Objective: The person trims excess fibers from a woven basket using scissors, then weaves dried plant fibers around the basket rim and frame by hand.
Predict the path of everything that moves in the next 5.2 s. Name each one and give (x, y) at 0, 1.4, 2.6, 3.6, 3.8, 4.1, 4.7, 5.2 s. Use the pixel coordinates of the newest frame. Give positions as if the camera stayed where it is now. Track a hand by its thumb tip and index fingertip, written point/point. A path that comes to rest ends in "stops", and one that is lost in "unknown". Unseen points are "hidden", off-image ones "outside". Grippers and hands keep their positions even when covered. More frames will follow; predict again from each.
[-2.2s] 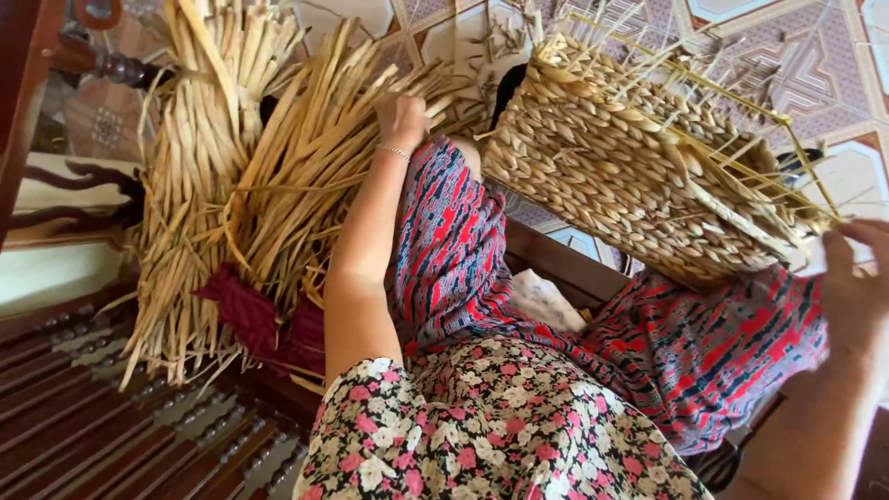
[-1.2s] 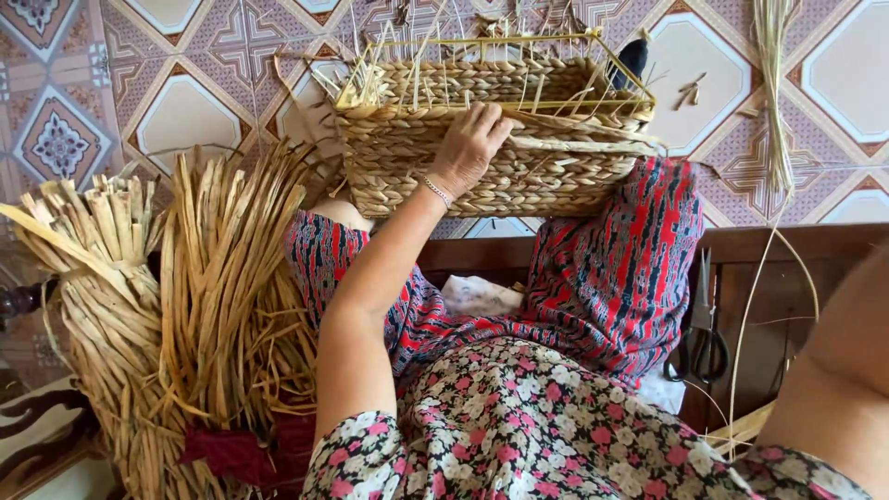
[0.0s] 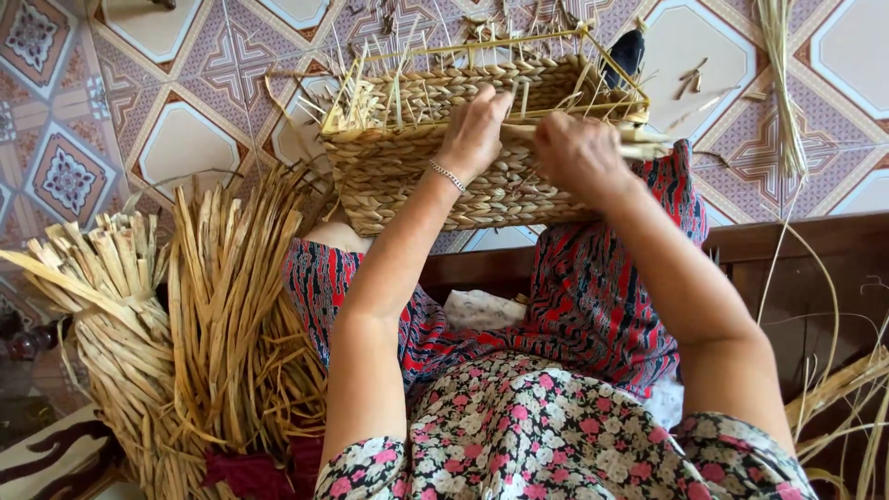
dried plant fiber strand: (590, 135) (578, 140) (615, 133) (607, 136) (607, 142) (624, 138) (613, 131) (610, 148)
left hand: (483, 124)/(502, 108) (495, 106)/(504, 105) (500, 132)/(509, 123) (524, 104)/(519, 103) (530, 105)/(520, 119) (505, 124)/(527, 121) (520, 125)/(518, 125) (518, 105)/(515, 108)
right hand: (545, 140)/(555, 138) (548, 168)/(566, 124) (549, 114)/(551, 107) (547, 162)/(562, 148) (556, 162)/(563, 154) (570, 121)/(574, 122) (547, 124)/(572, 104) (555, 141)/(577, 139)

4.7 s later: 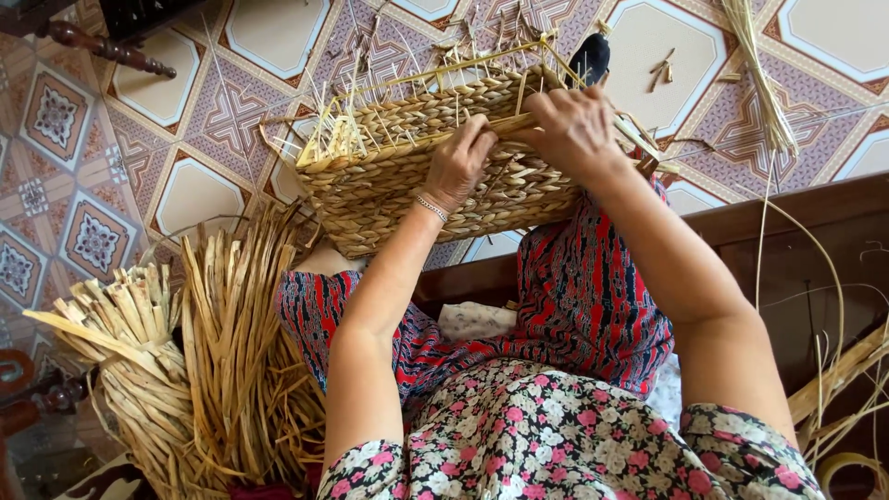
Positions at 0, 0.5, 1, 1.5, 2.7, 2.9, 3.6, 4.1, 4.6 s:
dried plant fiber strand: (583, 125) (586, 142) (648, 112) (594, 140) (604, 132) (612, 109) (584, 117) (600, 134) (571, 134)
left hand: (491, 132)/(490, 132) (491, 113)/(488, 116) (487, 111)/(492, 112) (500, 130)/(517, 115) (506, 106)/(499, 69) (510, 107)/(519, 95) (535, 130)/(524, 124) (517, 129)/(515, 131) (525, 104)/(536, 97)
right hand: (517, 127)/(539, 105) (531, 142)/(553, 138) (742, 100)/(794, 84) (558, 149)/(571, 148) (558, 123)/(573, 123) (553, 154)/(565, 133) (566, 102)/(574, 104) (544, 119)/(572, 106) (573, 138)/(586, 132)

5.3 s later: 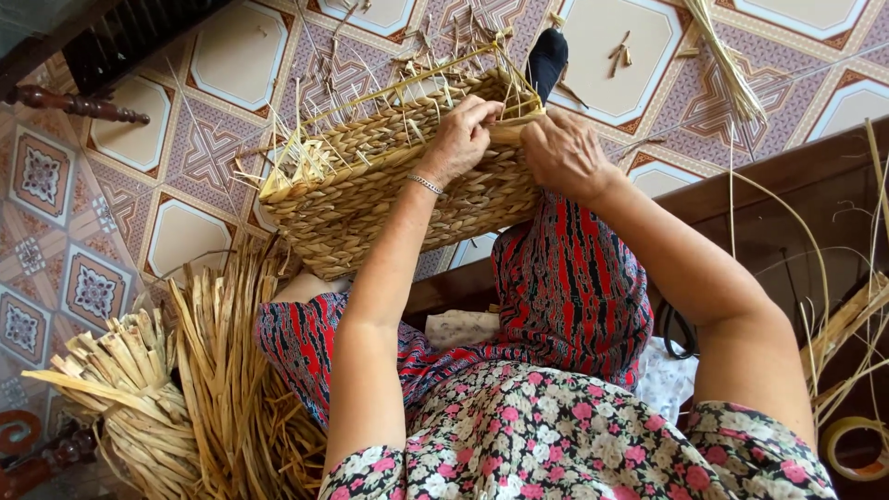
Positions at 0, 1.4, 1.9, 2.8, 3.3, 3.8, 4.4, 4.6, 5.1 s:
dried plant fiber strand: (521, 131) (548, 129) (549, 123) (542, 104) (552, 119) (568, 105) (582, 101) (572, 119) (512, 81)
left hand: (480, 126)/(501, 109) (490, 108)/(483, 102) (487, 87)/(491, 78) (520, 116)/(507, 111) (506, 122)/(499, 122) (503, 102)/(500, 105) (506, 118)/(512, 117) (509, 134)/(515, 129) (514, 105)/(501, 98)
right hand: (531, 136)/(534, 137) (562, 114)/(590, 110) (531, 155)/(545, 117) (543, 85)/(544, 83) (524, 111)/(554, 103) (560, 133)/(567, 125) (731, 64)/(736, 44) (586, 103)/(577, 85) (528, 143)/(521, 118)

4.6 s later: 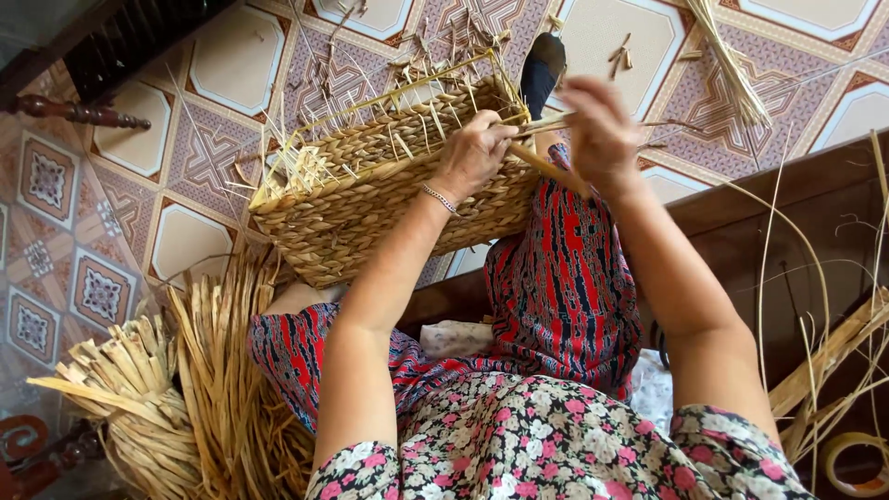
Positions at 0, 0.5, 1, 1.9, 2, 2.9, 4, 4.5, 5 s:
woven rectangular basket: (394, 178) (394, 180) (396, 179) (395, 172) (396, 172) (400, 169) (387, 191) (387, 193) (384, 204)
dried plant fiber strand: (569, 125) (511, 88) (523, 122) (520, 166) (512, 158) (580, 105) (544, 129) (557, 129) (541, 129)
left hand: (508, 140)/(514, 135) (512, 111)/(500, 104) (512, 116)/(506, 114) (522, 154)/(535, 92) (534, 169)/(547, 102) (518, 125)/(510, 108) (505, 135)/(513, 126) (534, 127)/(525, 141) (512, 119)/(498, 132)
right hand: (583, 109)/(573, 91) (526, 149)/(519, 124) (541, 112)/(536, 106) (536, 97)/(539, 105) (534, 91)/(542, 99) (666, 68)/(675, 70) (546, 122)/(549, 116) (556, 146)/(553, 142) (543, 144)/(547, 133)

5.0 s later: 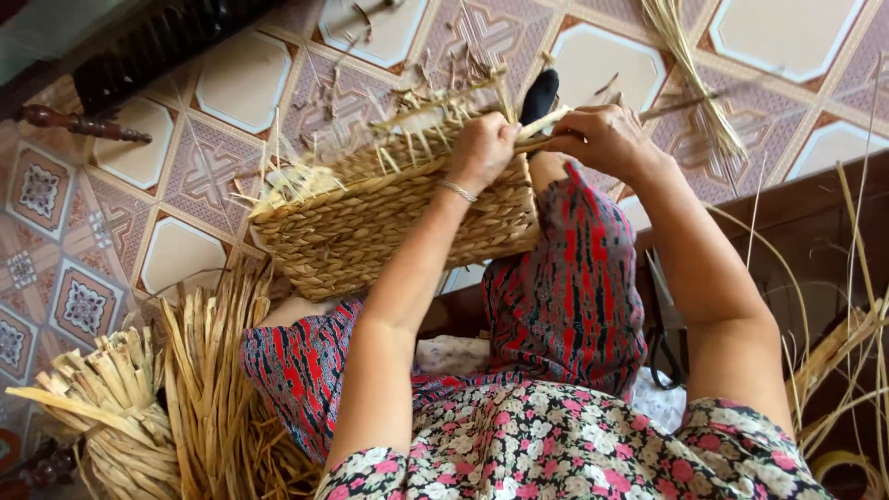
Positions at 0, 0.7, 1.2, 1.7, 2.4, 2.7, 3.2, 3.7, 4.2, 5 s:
woven rectangular basket: (394, 194) (449, 195) (393, 215) (385, 211) (396, 215) (396, 211) (406, 200) (402, 203) (392, 208) (372, 225)
dried plant fiber strand: (549, 132) (384, 197) (345, 227) (344, 230) (355, 217) (359, 222) (380, 217) (382, 222) (393, 223) (360, 230)
left hand: (521, 123)/(507, 135) (364, 208)/(365, 224) (331, 226)/(324, 239) (332, 250)/(331, 242) (373, 241)/(349, 235) (356, 238)/(340, 235) (344, 204)/(347, 192) (357, 236)/(371, 205) (307, 237)/(308, 216) (243, 300)/(235, 299)
right hand: (552, 144)/(556, 135) (389, 215)/(376, 224) (344, 243)/(353, 232) (351, 233)/(360, 223) (355, 215)/(366, 210) (365, 219)/(377, 206) (388, 221)/(399, 214) (403, 249)/(400, 231) (395, 280)/(388, 265) (392, 240)/(388, 244)

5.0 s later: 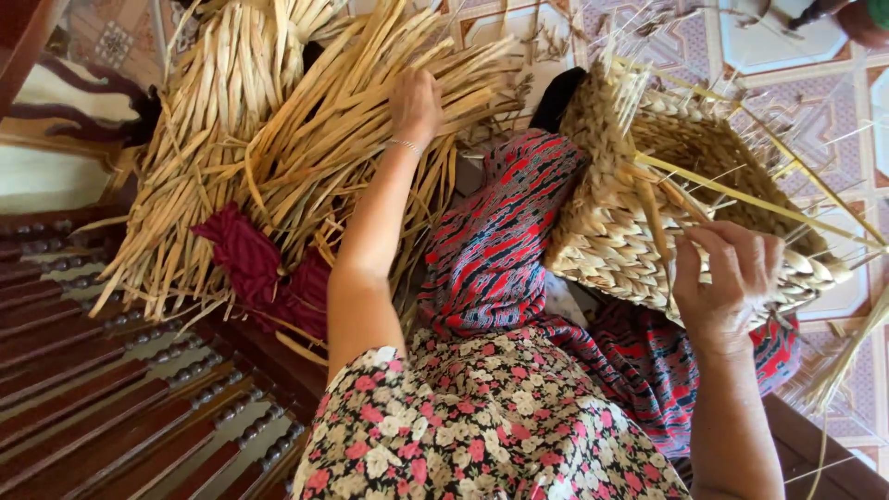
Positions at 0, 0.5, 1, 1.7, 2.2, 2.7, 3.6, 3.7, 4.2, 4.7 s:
woven rectangular basket: (681, 201) (699, 224) (716, 232) (716, 228) (708, 227) (723, 230) (705, 228) (702, 228) (691, 222) (693, 233)
dried plant fiber strand: (681, 197) (709, 228) (739, 259) hidden hidden hidden hidden hidden hidden hidden
long pale dried fiber strand: (444, 76) (691, 182) (742, 209) (839, 299) (804, 287) (812, 319) (759, 329) (759, 319) (745, 308) (735, 315)
left hand: (430, 83)/(427, 75) (595, 180)/(599, 167) (663, 189)/(674, 177) (629, 188)/(642, 191) (654, 184)/(666, 182) (664, 231)/(683, 207) (683, 179)/(670, 168) (683, 172)/(673, 160) (659, 156)/(648, 145) (660, 187)/(679, 161)
right hand: (689, 237)/(692, 238) (757, 179)/(726, 157) outside (661, 197)/(686, 211) (678, 262)/(685, 254) (704, 219)/(721, 217) (707, 223)/(718, 240) (726, 237)/(730, 237) (869, 315)/(866, 329) (738, 336)/(756, 331)

